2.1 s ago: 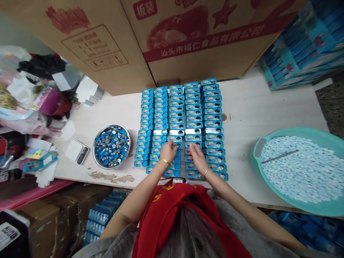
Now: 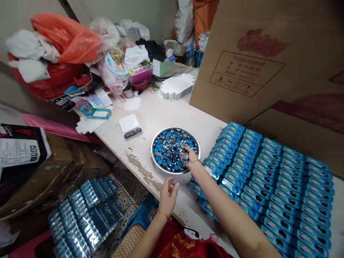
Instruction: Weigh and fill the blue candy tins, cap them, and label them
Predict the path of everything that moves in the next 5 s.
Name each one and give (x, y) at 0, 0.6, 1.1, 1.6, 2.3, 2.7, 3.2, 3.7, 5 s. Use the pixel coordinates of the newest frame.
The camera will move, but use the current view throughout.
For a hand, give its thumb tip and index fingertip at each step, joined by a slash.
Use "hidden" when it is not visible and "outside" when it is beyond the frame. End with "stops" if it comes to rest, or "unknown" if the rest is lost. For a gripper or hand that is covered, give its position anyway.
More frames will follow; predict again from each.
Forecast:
handful of blue and silver caps: (185, 153) outside outside (334, 227) (343, 224) (343, 220) (338, 215) (340, 215) hidden
left hand: (177, 184)/(175, 179) outside (271, 191)/(267, 190) (283, 193)/(272, 191) (275, 185)/(269, 182) (301, 194)/(289, 197) (278, 176)/(278, 175) (292, 183)/(283, 177) (306, 179)/(301, 179)
right hand: (183, 145)/(183, 143) (308, 243)/(286, 223) outside/(335, 224) (337, 215)/(319, 205) outside/(333, 206) outside/(329, 201) outside/(325, 196) (339, 200)/(325, 199) unknown

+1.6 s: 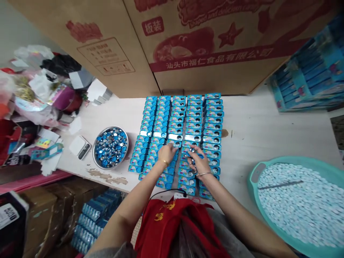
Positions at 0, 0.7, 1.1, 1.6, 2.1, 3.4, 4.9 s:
handful of blue and silver caps: (192, 158) (196, 153) (194, 151) (199, 147) (196, 148) hidden (191, 131)
left hand: (178, 147)/(175, 150) (178, 143)/(175, 143) (185, 143)/(183, 148) (177, 135)/(177, 135) (182, 136)/(180, 134) (184, 130)/(184, 131) (179, 119)/(173, 117)
right hand: (189, 150)/(190, 146) (195, 142)/(196, 142) (192, 140)/(192, 140) (199, 135)/(195, 136) (195, 137)/(190, 140) unknown

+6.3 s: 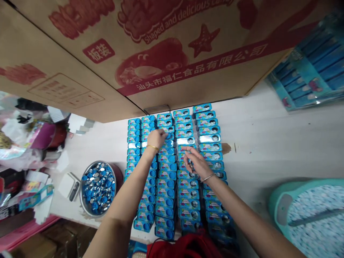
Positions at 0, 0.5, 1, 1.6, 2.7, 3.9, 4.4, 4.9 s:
handful of blue and silver caps: (191, 164) (190, 164) (188, 162) hidden (191, 160) (193, 162) (193, 145) (192, 143)
left hand: (167, 134)/(165, 138) (168, 131)/(163, 136) (169, 130)/(167, 131) (170, 128)/(164, 123) (166, 138)/(166, 139) (183, 149)/(184, 145) (168, 124)/(168, 123) (168, 123)/(163, 123)
right hand: (185, 152)/(181, 149) (184, 152)/(181, 150) (183, 151)/(179, 149) (177, 137)/(171, 125) (184, 144)/(180, 141) (184, 146)/(185, 137) (194, 133)/(192, 134) (192, 135)/(191, 133)

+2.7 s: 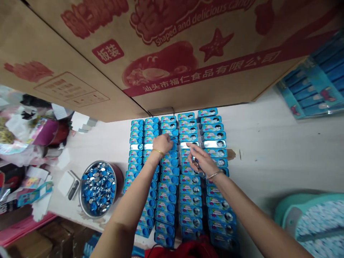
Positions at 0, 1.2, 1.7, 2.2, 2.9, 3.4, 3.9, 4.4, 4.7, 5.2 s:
handful of blue and silver caps: (197, 166) (198, 167) (199, 150) (198, 148) (198, 140) (199, 140) (204, 137) (206, 135) (205, 134) (204, 133)
left hand: (170, 141)/(170, 142) (188, 153)/(189, 149) (173, 127)/(173, 126) (173, 126)/(167, 125) (170, 118)/(168, 118) (183, 122)/(179, 120) (188, 120)/(188, 123) (190, 116)/(183, 114) (190, 115)/(184, 112) (192, 122)/(191, 120)
right hand: (190, 148)/(185, 144) (190, 150)/(190, 141) (200, 137)/(198, 139) (198, 140)/(197, 137) (200, 134)/(199, 135) (202, 130)/(199, 135) (207, 130)/(204, 134) (210, 129)/(206, 133) (210, 128)/(209, 133) (205, 128)/(204, 129)

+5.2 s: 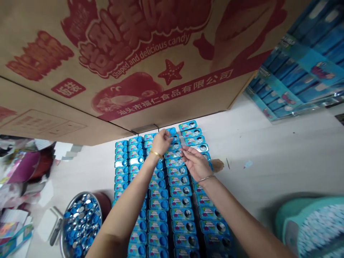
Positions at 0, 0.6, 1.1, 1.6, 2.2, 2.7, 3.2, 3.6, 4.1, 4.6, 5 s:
handful of blue and silver caps: hidden hidden hidden hidden hidden (103, 226) (85, 253) outside outside (213, 215) (206, 198)
left hand: (174, 140)/(173, 139) (176, 139)/(169, 135) (174, 145)/(174, 145) (178, 147)/(172, 147) outside outside outside outside (163, 230)/(163, 232) (179, 155)/(174, 153) (188, 163)/(183, 158)
right hand: (184, 149)/(185, 149) (192, 147)/(191, 153) (188, 151)/(188, 155) (186, 160)/(187, 163) outside (108, 245)/(102, 233) (72, 247)/(80, 244) outside outside/(197, 254) (208, 194)/(206, 195) (202, 179)/(201, 181)

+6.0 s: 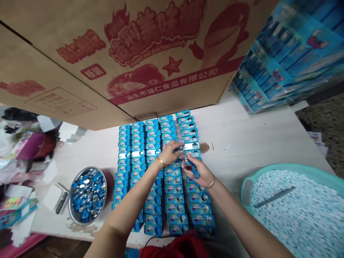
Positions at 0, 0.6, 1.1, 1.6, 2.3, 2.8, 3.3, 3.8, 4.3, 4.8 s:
handful of blue and silver caps: (191, 168) (192, 171) (193, 172) (189, 177) (195, 176) (194, 177) (195, 187) (200, 188) (197, 189) (195, 207)
left hand: (182, 150)/(185, 146) (174, 148)/(174, 147) (185, 155)/(182, 149) (192, 179)/(188, 171) (177, 156)/(175, 155) (179, 157)/(174, 155) (185, 171)/(182, 171) unknown
right hand: (187, 155)/(183, 159) (188, 160)/(186, 161) (192, 157)/(190, 165) (186, 163)/(187, 171) (191, 165)/(190, 167) (190, 166)/(192, 169) (192, 173)/(193, 177) (196, 173)/(196, 180) (193, 173)/(190, 180) (191, 187)/(187, 197)

